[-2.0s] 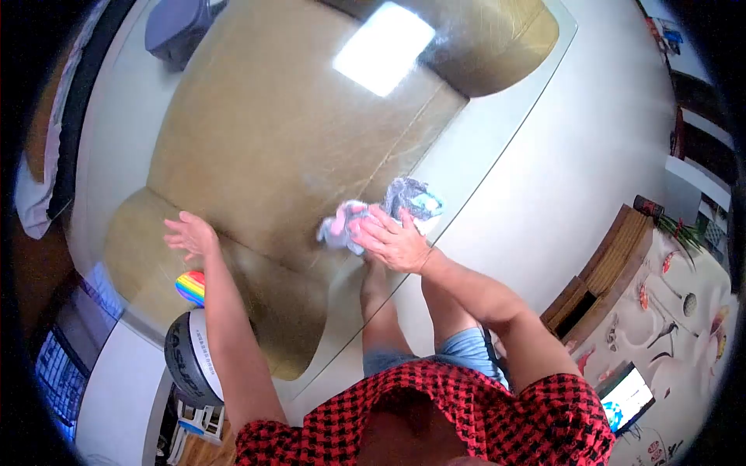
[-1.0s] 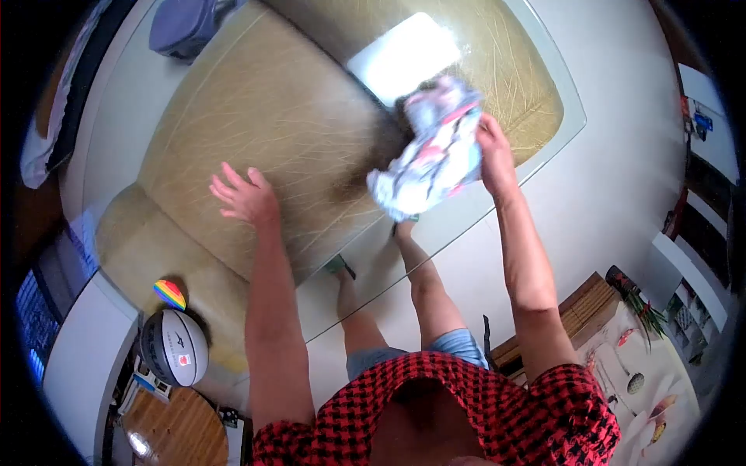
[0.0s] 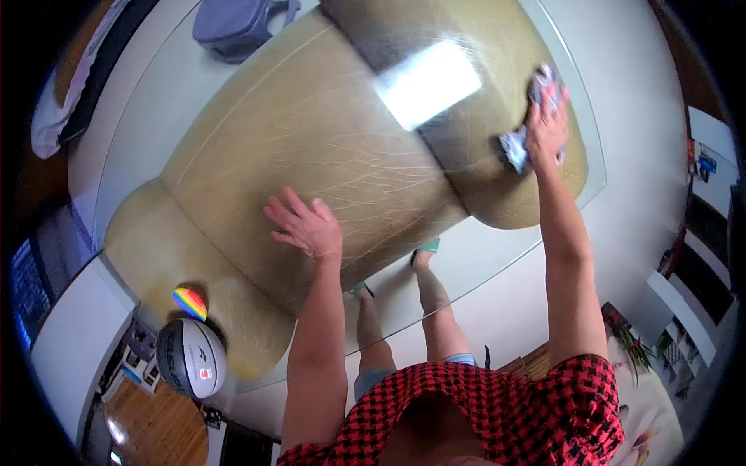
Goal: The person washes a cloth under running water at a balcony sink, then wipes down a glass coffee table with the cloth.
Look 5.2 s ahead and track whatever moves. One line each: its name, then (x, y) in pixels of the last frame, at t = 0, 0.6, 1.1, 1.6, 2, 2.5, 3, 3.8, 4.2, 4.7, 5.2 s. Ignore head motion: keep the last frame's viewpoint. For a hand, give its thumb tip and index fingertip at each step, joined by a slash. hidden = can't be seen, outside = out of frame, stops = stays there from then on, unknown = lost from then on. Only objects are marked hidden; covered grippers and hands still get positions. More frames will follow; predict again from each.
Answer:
grey and pink patterned cloth: (536, 116) (433, 275) (552, 151) (392, 57) (431, 183) (484, 88) (456, 133) (537, 197) (362, 321) (466, 138) (495, 190)
left hand: (316, 200)/(285, 189) (312, 196)/(284, 188) (309, 199)/(284, 189) (315, 201)/(285, 190) (313, 201)/(288, 188) (310, 199)/(280, 191) (464, 150)/(455, 109) (543, 223)/(542, 195) (368, 307)/(352, 314) (484, 131)/(471, 108) (503, 202)/(493, 181)
right hand: (530, 102)/(541, 86) (425, 280)/(425, 256) (538, 150)/(561, 135) (365, 50)/(353, 22) (430, 212)/(414, 188) (458, 87)/(467, 63) (569, 133)/(576, 118) (568, 127)/(575, 111) (570, 126)/(576, 109) (570, 129)/(576, 112) (569, 141)/(572, 116)

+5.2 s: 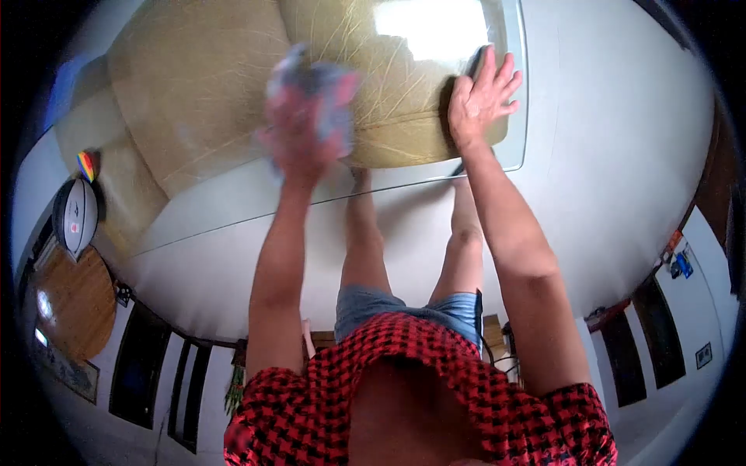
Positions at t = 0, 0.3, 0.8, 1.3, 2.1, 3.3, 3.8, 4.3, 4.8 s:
grey and pink patterned cloth: (312, 105) (254, 133) (453, 120) outside outside outside outside outside (153, 23)
left hand: (325, 125)/(308, 93) (276, 121)/(240, 122) (477, 143)/(463, 113) (484, 22)/outside outside outside outside outside outside
right hand: (463, 78)/(487, 50) (532, 132)/(537, 106) (564, 174)/(562, 157) (567, 140)/(560, 127) outside unknown

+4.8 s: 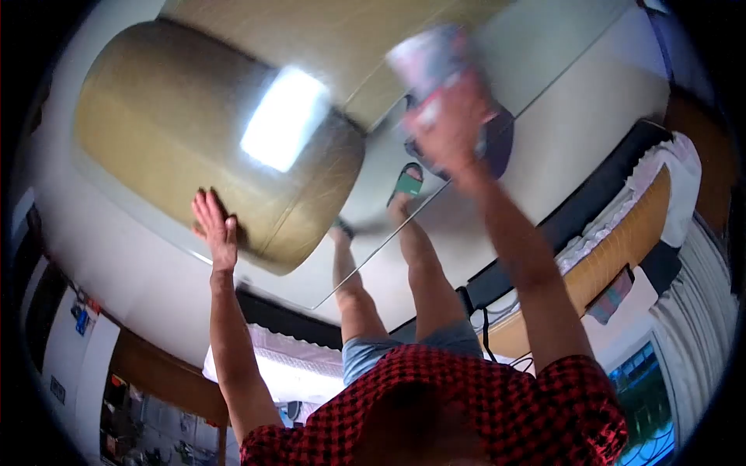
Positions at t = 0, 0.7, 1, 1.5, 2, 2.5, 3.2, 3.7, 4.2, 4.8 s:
grey and pink patterned cloth: (436, 72) (364, 54) (252, 201) (328, 163) (246, 182) (496, 43) (311, 290) (323, 222) (272, 320) (235, 267)
left hand: (234, 215)/(208, 191) (229, 215)/(209, 192) (220, 220)/(192, 208) (219, 217)/(195, 207) (213, 221)/(192, 209) (216, 215)/(196, 205) (224, 212)/(198, 201) (235, 309)/(220, 301) (278, 330)/(268, 314) (258, 261)/(228, 256)
right hand: (412, 117)/(435, 89) (347, 66)/(345, 35) (262, 235)/(241, 214) (353, 183)/(354, 144) (251, 224)/(237, 197) (492, 74)/(506, 59) (314, 292)/(315, 274) (337, 250)/(332, 226) (277, 324)/(270, 313) (283, 183)/(279, 162)

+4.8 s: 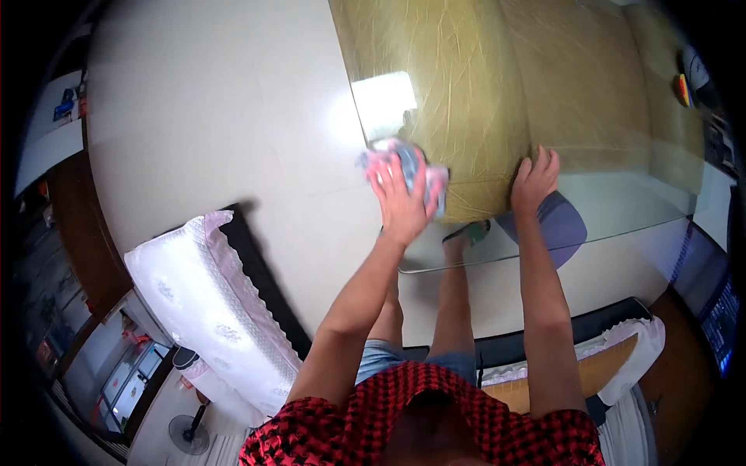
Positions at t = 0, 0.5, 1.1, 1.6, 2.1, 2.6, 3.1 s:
grey and pink patterned cloth: (402, 172) (352, 50) (382, 256) (365, 82) (411, 240) (430, 262) (599, 258)
left hand: (432, 189)/(421, 157) (354, 47)/(344, 42) (387, 259)/(386, 243) (371, 74)/(352, 64) (411, 236)/(409, 219) (428, 247)/(434, 247) (603, 251)/(594, 243)
right hand: (528, 162)/(541, 149) (527, 162)/(540, 146) (527, 161)/(540, 145) (521, 164)/(536, 148) (522, 162)/(537, 146) (573, 262)/(578, 253) (568, 320)/(567, 316)

